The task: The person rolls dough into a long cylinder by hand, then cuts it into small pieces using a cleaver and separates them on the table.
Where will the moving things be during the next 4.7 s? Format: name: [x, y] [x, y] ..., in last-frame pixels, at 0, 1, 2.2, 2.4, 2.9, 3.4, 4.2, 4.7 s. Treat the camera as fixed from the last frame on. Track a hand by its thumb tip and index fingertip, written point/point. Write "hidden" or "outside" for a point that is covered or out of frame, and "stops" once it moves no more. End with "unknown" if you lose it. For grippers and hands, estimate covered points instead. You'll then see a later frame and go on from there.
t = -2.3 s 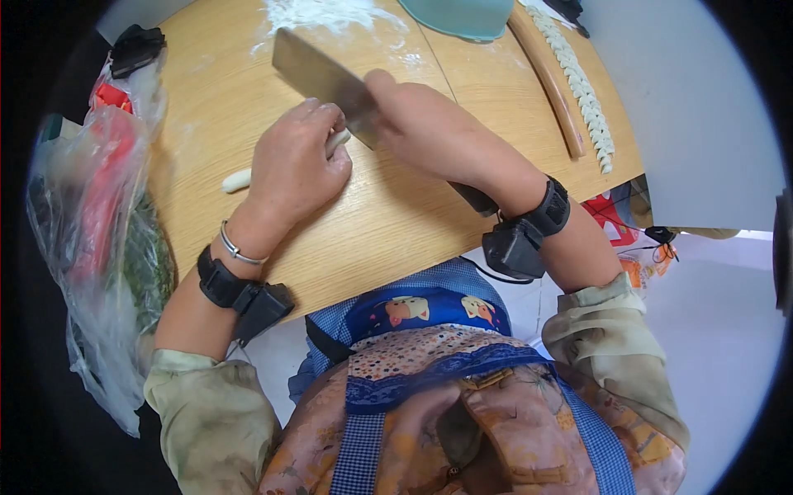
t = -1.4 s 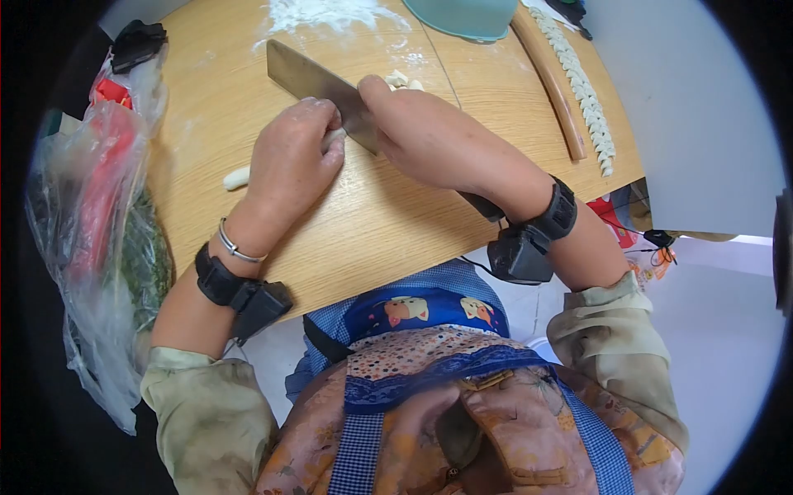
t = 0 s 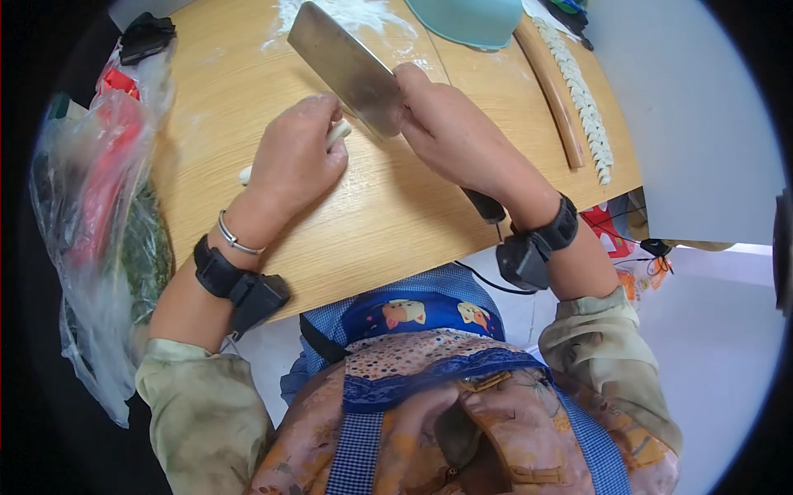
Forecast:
steel cleaver with black handle: [362, 84] [354, 87] [359, 82] [368, 106] [351, 105] [362, 98] [347, 91] [365, 107]
white dough: [297, 152] [305, 148] [332, 132] stops
right hand: [400, 113]/[407, 98] [385, 108]/[392, 93] [399, 111]/[408, 98] [413, 137]/[420, 120] [379, 128]/[386, 107] [408, 129]/[414, 112] [376, 109]/[384, 95] [403, 136]/[414, 120]

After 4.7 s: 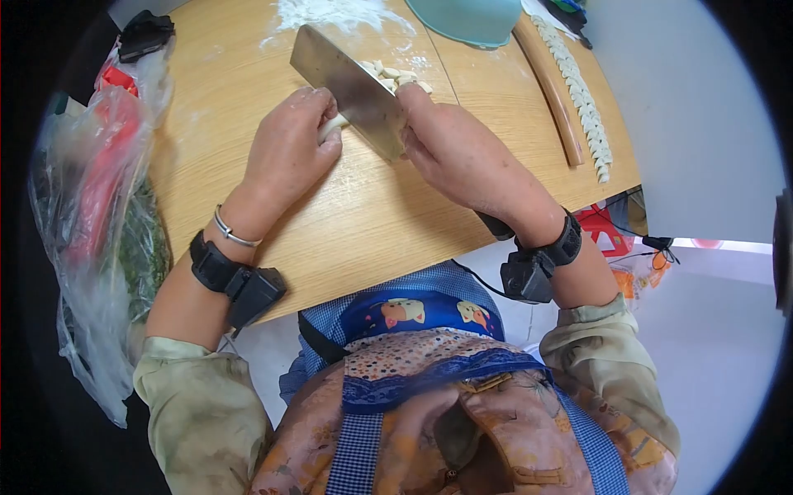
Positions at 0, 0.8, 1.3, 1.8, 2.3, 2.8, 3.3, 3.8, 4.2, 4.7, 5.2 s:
steel cleaver with black handle: [364, 103] [360, 71] [360, 103] [349, 76] [355, 101] [350, 77] [358, 100] [341, 87] [361, 88] [350, 104] [363, 75]
right hand: [403, 132]/[414, 116] [392, 99]/[400, 90] [408, 137]/[411, 119] [380, 98]/[388, 86] [393, 128]/[401, 108] [378, 99]/[387, 89] [402, 129]/[411, 115] [368, 106]/[378, 91] [401, 115]/[410, 104] [385, 128]/[394, 108] [394, 99]/[404, 91]

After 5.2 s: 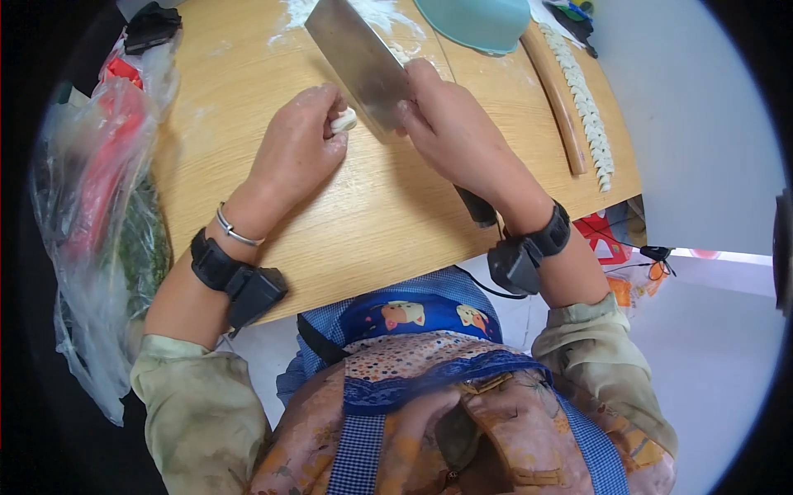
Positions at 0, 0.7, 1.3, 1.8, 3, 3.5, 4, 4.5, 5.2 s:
steel cleaver with black handle: [374, 78] [357, 102] [372, 110] [362, 105] [557, 151] stops
white dough: [342, 121] [339, 125] [338, 123] [339, 129] [414, 79] [381, 82] [392, 77] [383, 86] [403, 80]
left hand: [344, 129]/[339, 113] [341, 125]/[337, 115] [337, 123]/[331, 111] [338, 126]/[334, 117] [377, 99]/[369, 74] [346, 52]/[353, 49] [385, 69]/[384, 59] [369, 91]/[363, 74] [396, 69]/[387, 74]
right hand: [404, 104]/[414, 96] [385, 123]/[395, 108] [410, 137]/[421, 124] [391, 125]/[402, 115] [489, 131]/[511, 104] [409, 85]/[398, 68] [400, 83]/[400, 66] [404, 81]/[403, 58] [410, 74]/[403, 68]

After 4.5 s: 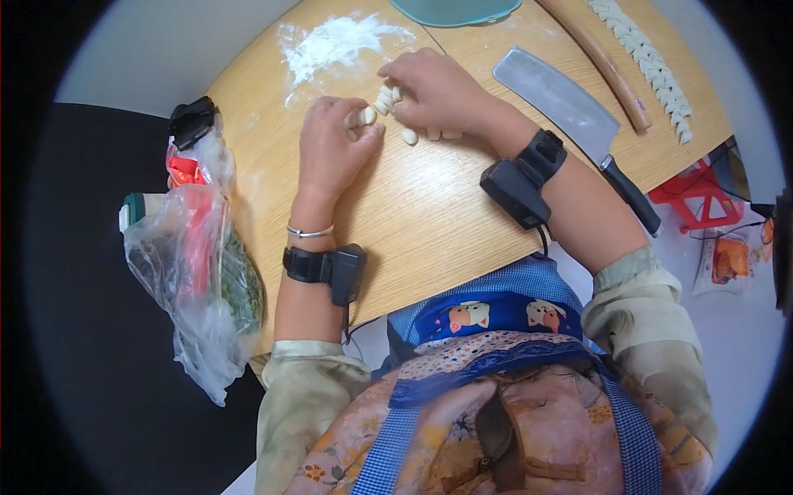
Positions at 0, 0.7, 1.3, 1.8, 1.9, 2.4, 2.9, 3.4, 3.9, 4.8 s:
white dough: [382, 111] [377, 109] [385, 109] [397, 128] [397, 128] [405, 123] [400, 127] [400, 116] [392, 128] [382, 129]
left hand: [371, 121]/[359, 108] [368, 101]/[367, 107] [362, 94]/[371, 94] [332, 94]/[339, 90] [337, 94]/[349, 92] [394, 106]/[389, 90] [359, 99]/[360, 90] [391, 109]/[384, 95] [338, 100]/[343, 86] [356, 105]/[353, 93]
right hand: [396, 98]/[387, 76] [369, 108]/[369, 100] [371, 106]/[374, 95] [409, 98]/[402, 84] [435, 112]/[427, 99] [393, 84]/[391, 87] [412, 115]/[403, 107] [390, 101]/[391, 101] [397, 89]/[393, 79] [387, 99]/[380, 86]

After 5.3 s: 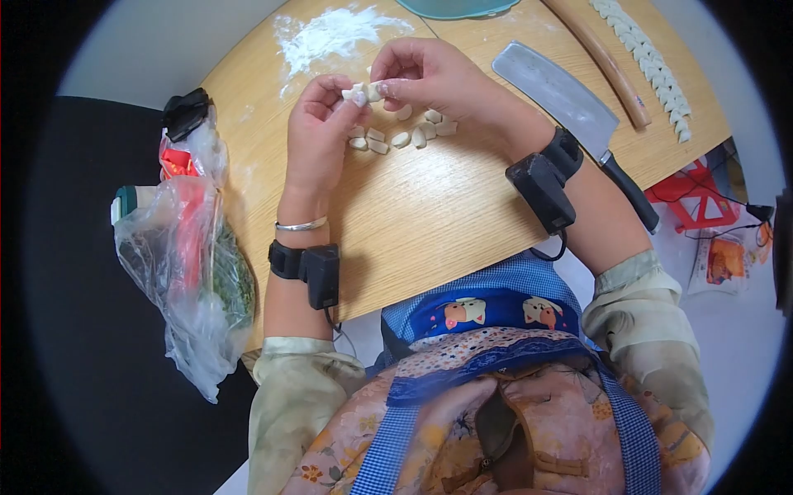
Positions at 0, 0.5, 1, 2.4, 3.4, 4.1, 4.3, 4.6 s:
white dough: [377, 111] [379, 110] [382, 120] [381, 128] [375, 123] [409, 120] [406, 115] [403, 117]
left hand: [358, 96]/[353, 84] [364, 91]/[365, 81] [331, 101]/[330, 84] [336, 92]/[341, 88] [322, 93]/[330, 92] [408, 138]/[402, 125] [402, 134]/[394, 122] [399, 135]/[392, 121]
right hand: [372, 91]/[371, 87] [376, 91]/[372, 83] [386, 84]/[387, 77] [370, 110]/[378, 93] [390, 84]/[386, 75] [431, 113]/[424, 99] [427, 87]/[426, 77] [421, 106]/[420, 94]

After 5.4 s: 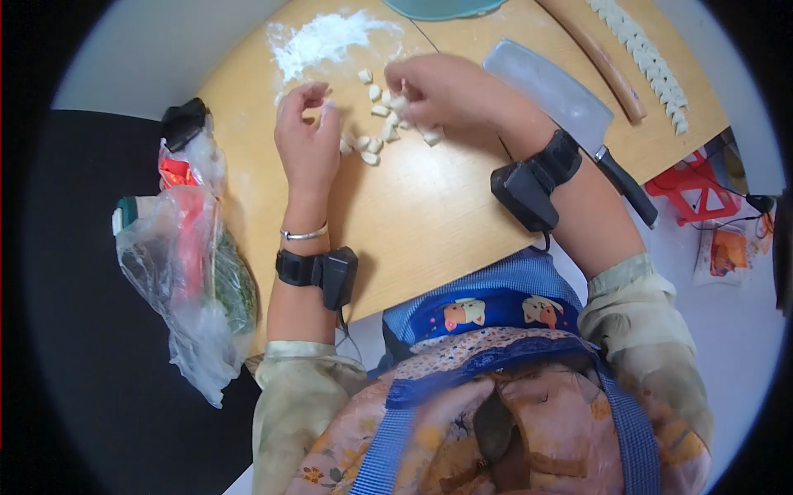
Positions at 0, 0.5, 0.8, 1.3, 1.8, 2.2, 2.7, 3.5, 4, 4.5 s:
white dough: [382, 121] [376, 122] [376, 122] [376, 122] [389, 123] [366, 118] [373, 126] [373, 121] [395, 121] [355, 130]
left hand: [331, 102]/[329, 89] [302, 48]/[287, 46] [333, 32]/[323, 32] [333, 58]/[328, 60] [393, 125]/[402, 100] [380, 115]/[386, 93] [374, 122]/[387, 103] [396, 119]/[390, 98] [425, 137]/[425, 109] [333, 95]/[336, 86]
right hand: [406, 99]/[414, 91] [400, 36]/[407, 61] [418, 28]/[415, 47] [407, 61]/[395, 61] [416, 60]/[410, 62] [427, 46]/[422, 46] [391, 84]/[375, 78] [417, 24]/[401, 39] [416, 28]/[403, 42] [406, 50]/[409, 56]

